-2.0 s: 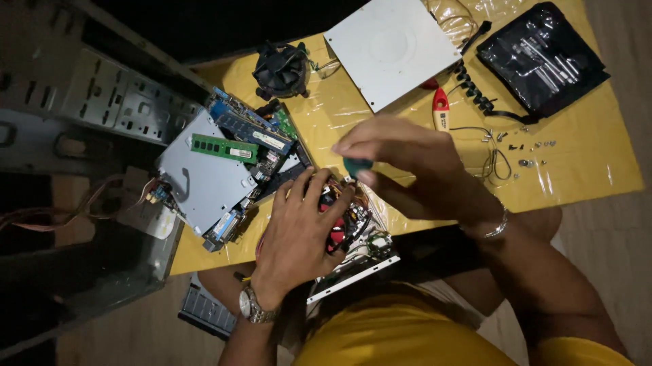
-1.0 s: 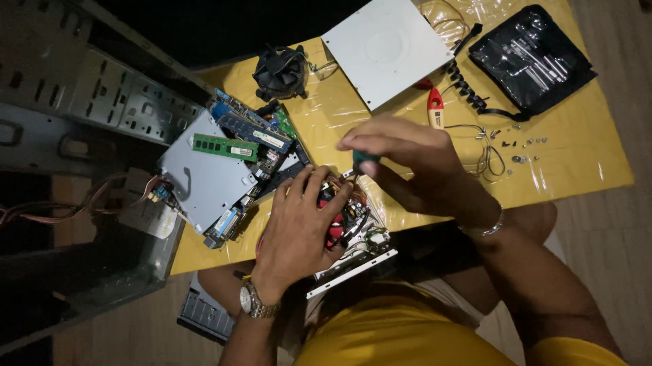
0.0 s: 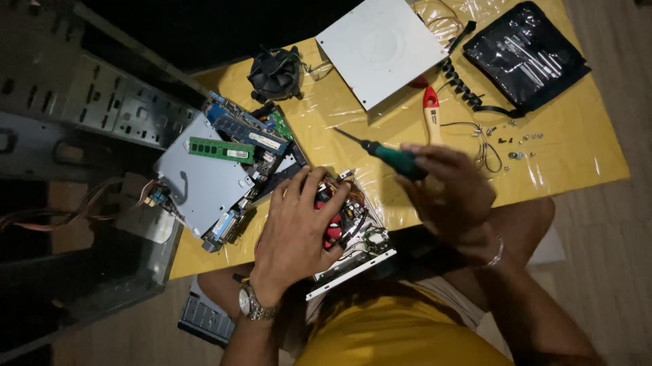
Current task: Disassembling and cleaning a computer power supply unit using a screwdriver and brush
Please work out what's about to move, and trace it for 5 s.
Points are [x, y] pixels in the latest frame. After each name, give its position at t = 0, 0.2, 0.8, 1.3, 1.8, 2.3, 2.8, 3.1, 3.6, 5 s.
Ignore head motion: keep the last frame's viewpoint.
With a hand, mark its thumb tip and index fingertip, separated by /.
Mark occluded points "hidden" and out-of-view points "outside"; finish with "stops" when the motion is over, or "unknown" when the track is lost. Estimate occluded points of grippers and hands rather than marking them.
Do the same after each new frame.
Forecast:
green-handled screwdriver: [387, 156] [378, 163] [371, 150] [371, 150] [371, 150] [371, 150] [371, 150] [371, 150] [372, 156] [383, 185]
left hand: [338, 242]/[345, 182] [337, 243]/[346, 183] [334, 249]/[348, 193] [336, 249]/[349, 193] [337, 246]/[349, 192] [332, 241]/[345, 192] [329, 234]/[336, 193] [328, 239]/[339, 195] [339, 250]/[346, 184] [338, 246]/[352, 191]
right hand: [398, 174]/[417, 157] [394, 195]/[403, 184] [374, 195]/[361, 181] [371, 199]/[367, 185] [370, 204]/[365, 187] [382, 182]/[376, 171] [386, 181]/[377, 169] [387, 181]/[381, 170] [387, 186]/[401, 157] [373, 204]/[383, 161]

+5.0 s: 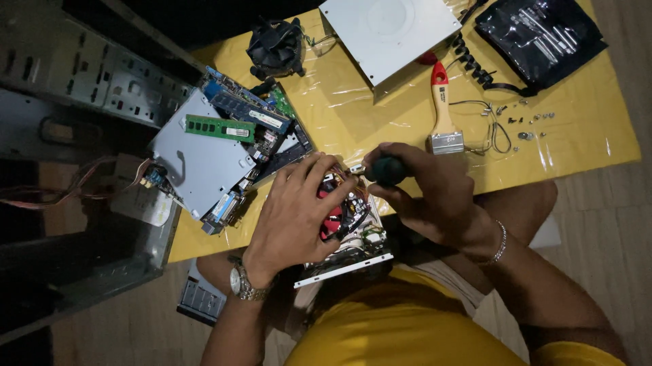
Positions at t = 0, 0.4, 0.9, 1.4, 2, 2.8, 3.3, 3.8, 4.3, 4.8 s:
green-handled screwdriver: [385, 171] [397, 164] [436, 174] [485, 193] [606, 194] [618, 204] [417, 169] [406, 181] stops
red-bladed cooling fan: [332, 211] [332, 211] [332, 211] [332, 211] [332, 211] [332, 211] [332, 211] [332, 211] [325, 211] [404, 157]
left hand: [336, 234]/[352, 177] [336, 233]/[353, 177] [340, 227]/[355, 172] [379, 202]/[374, 161] [439, 151]/[430, 153] [478, 120]/[473, 102] [327, 273]/[310, 241] [321, 264]/[298, 222] [328, 267]/[288, 215] [314, 237]/[294, 208]
right hand: [373, 191]/[385, 146] [388, 184]/[404, 136] [452, 215]/[478, 171] [528, 220]/[544, 203] outside [639, 240]/outside [440, 216]/[438, 192] [396, 201]/[393, 186] [346, 239]/[329, 191] [413, 183]/[427, 163]

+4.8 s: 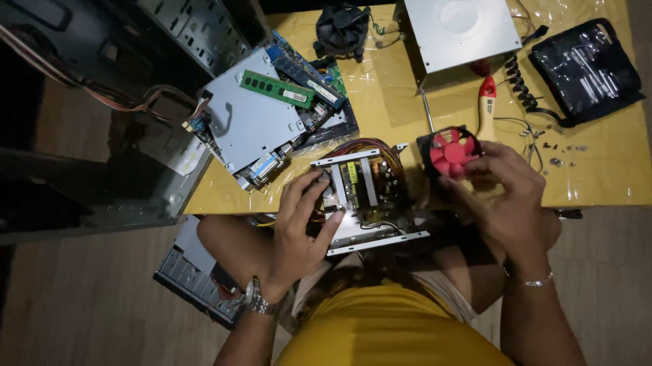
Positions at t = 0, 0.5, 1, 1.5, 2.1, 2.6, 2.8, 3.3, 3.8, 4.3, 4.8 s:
red-bladed cooling fan: [452, 154] [472, 134] stops
power supply circuit board: [364, 190] [364, 190] [364, 190] [367, 192] [377, 195] [385, 202] [387, 203] [407, 199] [406, 184] [437, 159] [407, 121]
metal power supply base tray: [367, 203] [367, 203] [366, 205] [369, 203] [384, 211] [385, 211] [385, 215] [388, 225] [387, 221] [402, 214] [386, 210]
left hand: [342, 215]/[330, 183] [355, 207]/[348, 168] [357, 204]/[351, 178] [364, 198]/[354, 172] [372, 192]/[352, 176] [382, 202]/[362, 181] [382, 206]/[361, 185] [425, 201]/[391, 177] [355, 175]/[345, 166] [353, 189]/[345, 194] [337, 194]/[333, 200]
right hand: [446, 187]/[465, 170] [436, 248]/[455, 197] [423, 236]/[418, 228] [431, 228]/[427, 215] [446, 223]/[438, 202] [435, 223]/[438, 207] [440, 218]/[438, 205] [428, 207]/[432, 187] [429, 200]/[427, 195] [456, 160]/[465, 150] [436, 95]/[440, 95]

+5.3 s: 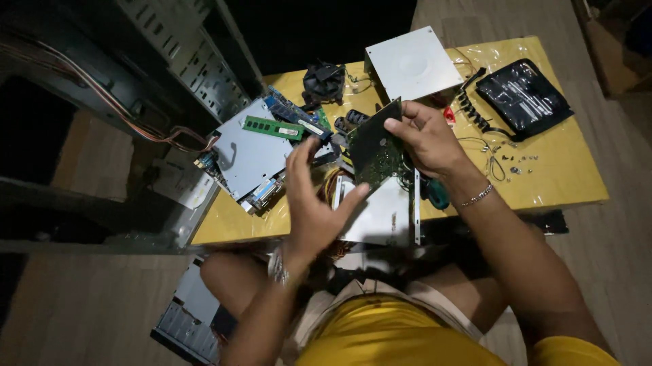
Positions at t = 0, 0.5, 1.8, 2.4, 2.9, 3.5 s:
power supply circuit board: [375, 147] [374, 166] [369, 160] [377, 156] [373, 149] [372, 146]
paintbrush with red-tipped handle: [449, 119] [449, 119] [434, 167] [449, 145] [442, 167] [424, 166]
left hand: [364, 182]/[317, 139] [381, 171]/[365, 140] [363, 148]/[358, 135] [373, 161]/[358, 136] [359, 140]/[355, 128] [355, 134]/[353, 128]
right hand: [385, 122]/[386, 115] [445, 143]/[452, 131] [390, 162]/[398, 164] [410, 143]/[412, 144] [411, 180]/[408, 177] [401, 171]/[407, 176]

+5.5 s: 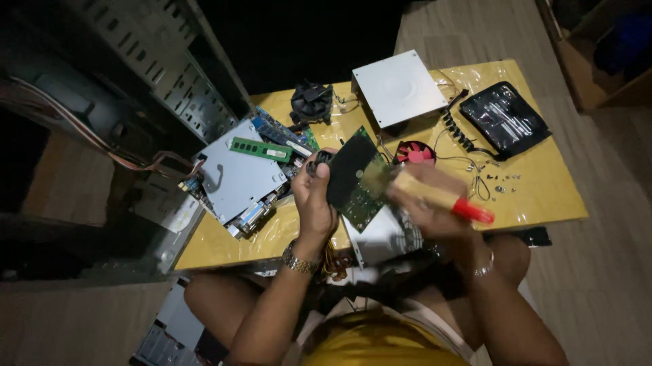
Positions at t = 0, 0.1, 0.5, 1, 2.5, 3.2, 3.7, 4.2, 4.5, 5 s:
power supply circuit board: [356, 179] [358, 179] [364, 178] [364, 191] [369, 197] [354, 184] [350, 180] stops
paintbrush with red-tipped handle: [426, 193] [424, 199] [424, 232] [444, 231] [449, 219] [420, 225] [428, 198] [424, 213] [423, 205] [440, 217]
left hand: [328, 162]/[339, 152] [329, 165]/[339, 155] [350, 185]/[350, 165] [382, 219]/[352, 178] [387, 209]/[360, 186] [349, 196]/[337, 164] [320, 175]/[327, 155] [311, 165]/[326, 150] [316, 168]/[327, 152] [313, 163]/[322, 151]
right hand: [400, 203]/[398, 202] [393, 188]/[394, 188] [409, 224]/[411, 216] [403, 201]/[402, 197] [398, 223]/[401, 226] [386, 208]/[384, 204] [393, 191]/[392, 193] [393, 214]/[389, 203] [386, 202]/[382, 204] [397, 214]/[396, 202]

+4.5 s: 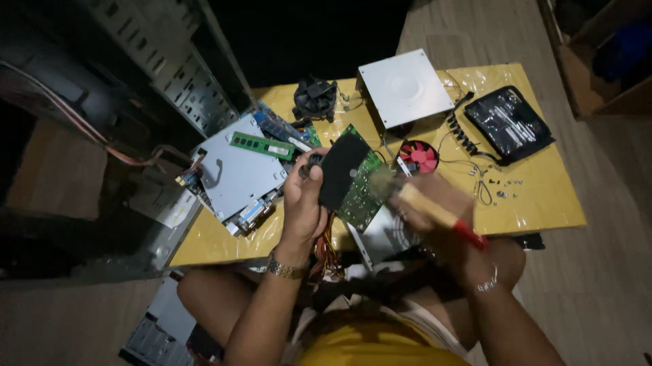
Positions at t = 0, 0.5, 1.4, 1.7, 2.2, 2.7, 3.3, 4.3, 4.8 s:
paintbrush with red-tipped handle: [427, 207] [443, 219] [393, 233] [396, 238] [391, 245] [402, 241] [409, 231] [417, 241] [414, 226]
left hand: [319, 167]/[330, 150] [316, 161]/[325, 149] [301, 151]/[322, 153] [300, 153]/[320, 150] [295, 154]/[315, 154] [301, 155]/[321, 153] [309, 157]/[321, 152] [309, 161]/[317, 150] [308, 158]/[308, 152]
right hand: [389, 203]/[385, 205] [400, 215]/[399, 203] [394, 231]/[391, 214] [401, 253]/[384, 222] [393, 252]/[373, 242] [415, 235]/[439, 234] [405, 225]/[407, 205] [403, 256]/[395, 239] [389, 233]/[385, 226]

